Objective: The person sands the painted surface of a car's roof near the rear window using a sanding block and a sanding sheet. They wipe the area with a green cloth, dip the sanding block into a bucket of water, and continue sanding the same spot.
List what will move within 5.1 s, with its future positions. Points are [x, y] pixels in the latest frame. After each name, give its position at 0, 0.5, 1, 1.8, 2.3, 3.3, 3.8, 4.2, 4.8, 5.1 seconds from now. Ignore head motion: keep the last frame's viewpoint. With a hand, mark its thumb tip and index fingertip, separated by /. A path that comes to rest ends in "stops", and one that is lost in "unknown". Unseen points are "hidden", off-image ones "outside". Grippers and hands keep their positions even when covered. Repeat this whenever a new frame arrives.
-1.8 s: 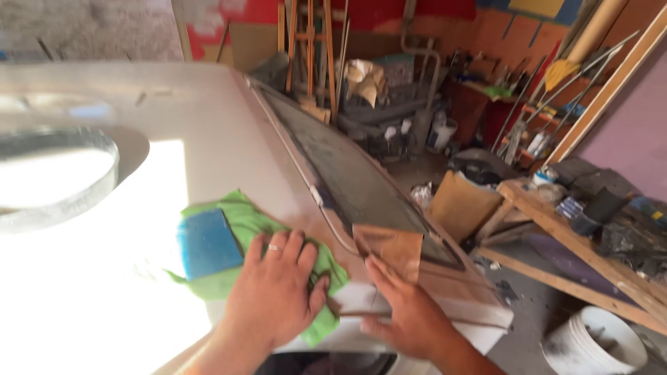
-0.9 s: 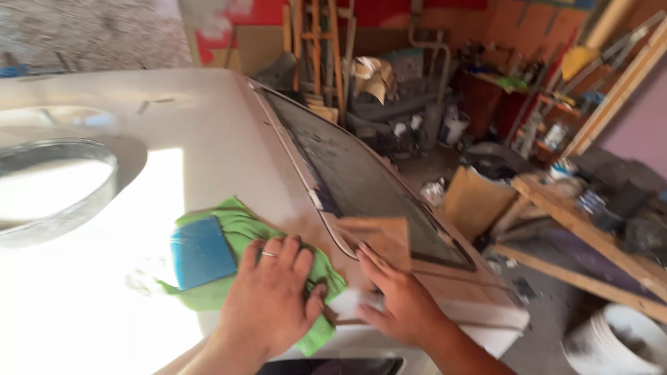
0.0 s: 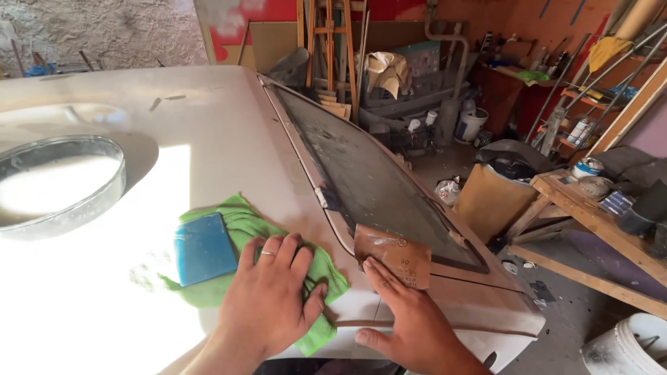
green microfiber cloth: [253, 265] [247, 264] [246, 261] [245, 265] [247, 261] [242, 266] [237, 268] [240, 270] [249, 261] [250, 268]
brown sandpaper sheet: [393, 256] [403, 252] [383, 245] [380, 248] [386, 249] [385, 256] [378, 255] [382, 258] [385, 247] [386, 249]
left hand: [320, 285]/[304, 253] [316, 282]/[300, 246] [315, 281]/[299, 247] [313, 285]/[299, 250] [315, 284]/[300, 250] [312, 286]/[296, 249] [309, 288]/[293, 252] [308, 291]/[291, 254] [313, 292]/[297, 252] [314, 294]/[298, 252]
right hand: [358, 333]/[368, 263] [376, 274]/[383, 250] [376, 269]/[377, 258] [373, 281]/[363, 254] [379, 276]/[366, 257] [361, 321]/[367, 258] [357, 330]/[364, 262] [353, 340]/[363, 260] [364, 338]/[372, 260] [369, 345]/[374, 259]

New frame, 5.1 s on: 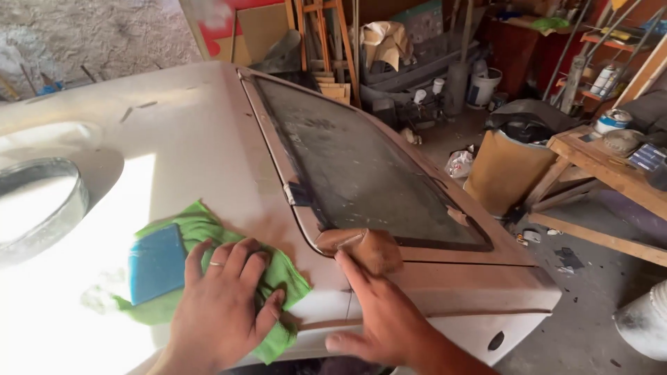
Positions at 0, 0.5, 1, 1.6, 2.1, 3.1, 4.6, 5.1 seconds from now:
brown sandpaper sheet: [361, 249] [357, 243] [366, 243] [362, 239] [372, 240] [362, 238] [365, 245] [361, 244]
right hand: [334, 352]/[351, 258] [339, 342]/[345, 256] [370, 335]/[349, 251] [364, 344]/[350, 258] [386, 338]/[351, 259] [360, 273]/[343, 259] stops

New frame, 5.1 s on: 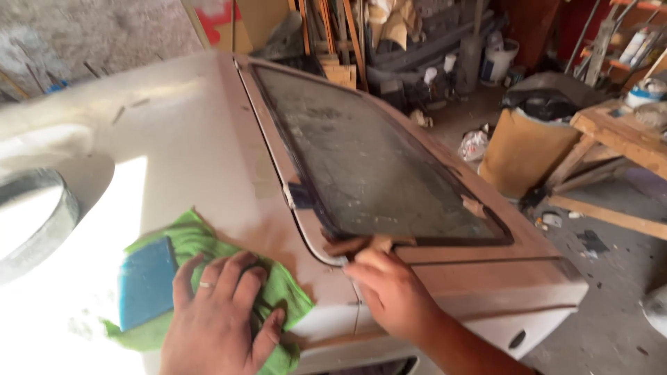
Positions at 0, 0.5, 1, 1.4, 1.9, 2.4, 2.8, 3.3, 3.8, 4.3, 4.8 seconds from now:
green microfiber cloth: [207, 288] [205, 288] [199, 290] [200, 295] [202, 296] [208, 301] [303, 282] [267, 293] [314, 279] [206, 315] [193, 309]
flat blue sanding block: [147, 282] [147, 282] [147, 282] [147, 282] [147, 282] [144, 302] [261, 285] [226, 294] [279, 273] [167, 307] [158, 293]
brown sandpaper sheet: [367, 246] [363, 243] [359, 242] [369, 252] [367, 251] [413, 228] [425, 219] [432, 208] [430, 209] [439, 200] [434, 189]
left hand: [278, 314]/[259, 268] [277, 316]/[256, 270] [276, 320]/[256, 272] [277, 322]/[258, 273] [280, 323]/[258, 273] [287, 338]/[268, 291] [400, 345]/[389, 270] [326, 322]/[314, 279] [382, 293]/[370, 261] [268, 349]/[222, 322] [349, 247]/[358, 230]
right hand: [362, 281]/[348, 272] [360, 283]/[347, 272] [365, 285]/[348, 277] [360, 283]/[348, 273] [362, 281]/[347, 273] [397, 256]/[393, 250] [415, 232]/[412, 225] [421, 230]/[417, 221] [421, 229]/[417, 221] [426, 237]/[423, 224] [417, 235]/[416, 220]

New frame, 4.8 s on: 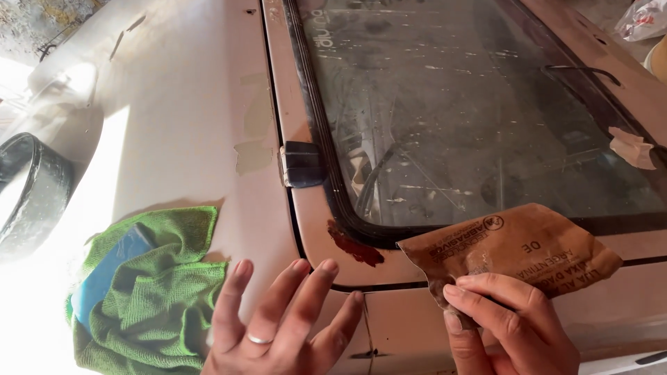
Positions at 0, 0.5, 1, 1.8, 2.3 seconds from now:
brown sandpaper sheet: [505, 253] [505, 251] [495, 253] [480, 253] [483, 253]
left hand: [336, 294]/[354, 280] [343, 303]/[354, 294] [380, 374]/[354, 294] stops
right hand: [448, 309]/[453, 291] [447, 303]/[452, 286] [441, 296]/[444, 281] [427, 299]/[431, 284] [429, 299]/[433, 283]

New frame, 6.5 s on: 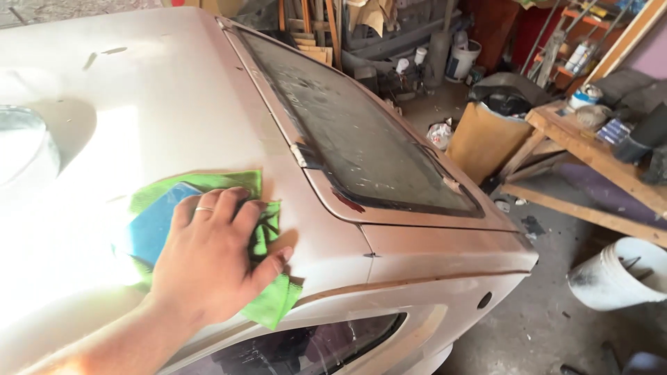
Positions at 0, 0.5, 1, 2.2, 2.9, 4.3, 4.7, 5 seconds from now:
green microfiber cloth: [217, 240] [226, 274] [202, 223] [185, 232] [177, 237] [182, 241] [185, 232] [186, 237]
brown sandpaper sheet: hidden outside [526, 288] [341, 200] [347, 208] [336, 205] [342, 202] [342, 204]
left hand: [282, 256]/[258, 207] [316, 249]/[299, 201] [260, 236]/[228, 194] [256, 246]/[227, 191] [253, 248]/[227, 196] [256, 252]/[231, 193] [259, 253]/[231, 188] [264, 254]/[235, 193]

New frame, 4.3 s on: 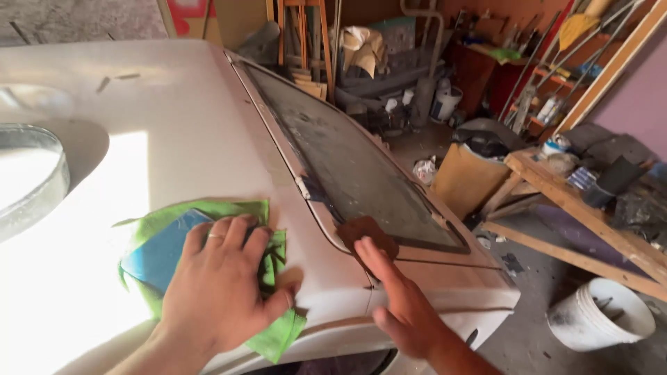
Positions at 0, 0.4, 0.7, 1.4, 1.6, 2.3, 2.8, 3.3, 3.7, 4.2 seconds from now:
brown sandpaper sheet: [367, 239] [373, 236] [371, 237] [375, 253] [375, 255] [379, 247] [383, 244] [375, 239] [379, 246] [380, 249]
right hand: [372, 313]/[365, 237] [380, 323]/[373, 245] [372, 322]/[372, 244] [372, 342]/[370, 258] [370, 354]/[367, 262] [381, 336]/[367, 251] [387, 336]/[366, 247] [370, 332]/[361, 247] [361, 329]/[360, 252] [366, 332]/[360, 252]

